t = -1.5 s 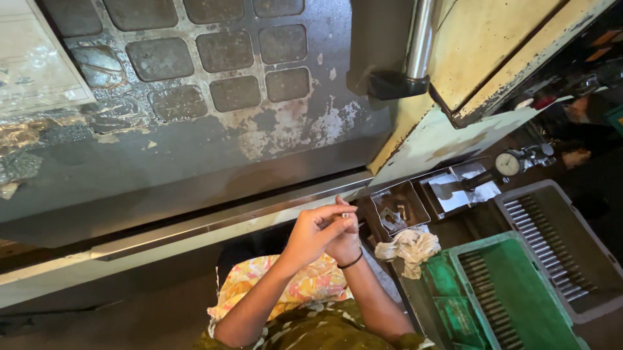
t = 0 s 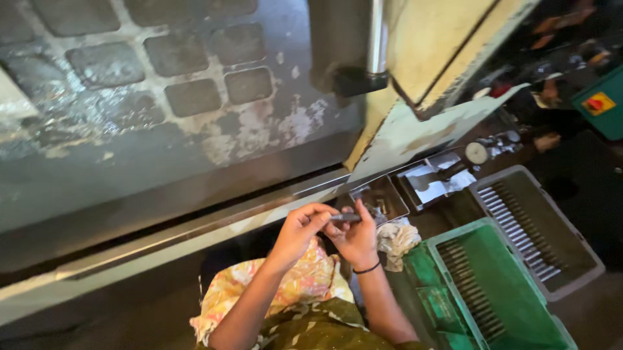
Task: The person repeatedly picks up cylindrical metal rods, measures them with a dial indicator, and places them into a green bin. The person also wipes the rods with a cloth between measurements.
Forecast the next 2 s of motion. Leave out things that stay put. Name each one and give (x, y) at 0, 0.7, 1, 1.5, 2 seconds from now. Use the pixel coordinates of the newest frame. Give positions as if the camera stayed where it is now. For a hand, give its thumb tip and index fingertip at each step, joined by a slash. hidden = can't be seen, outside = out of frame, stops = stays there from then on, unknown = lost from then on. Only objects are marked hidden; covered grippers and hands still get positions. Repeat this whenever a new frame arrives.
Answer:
cylindrical metal rod: (346, 218) (310, 221) (309, 223) (316, 215) (313, 214)
left hand: (326, 216)/(335, 215) (290, 232)/(283, 212) (293, 229)/(282, 217) (286, 218)/(290, 204) (270, 216)/(272, 207)
right hand: (360, 199)/(349, 212) (339, 206)/(316, 211) (340, 209)/(317, 213) (349, 201)/(326, 204) (348, 202)/(323, 205)

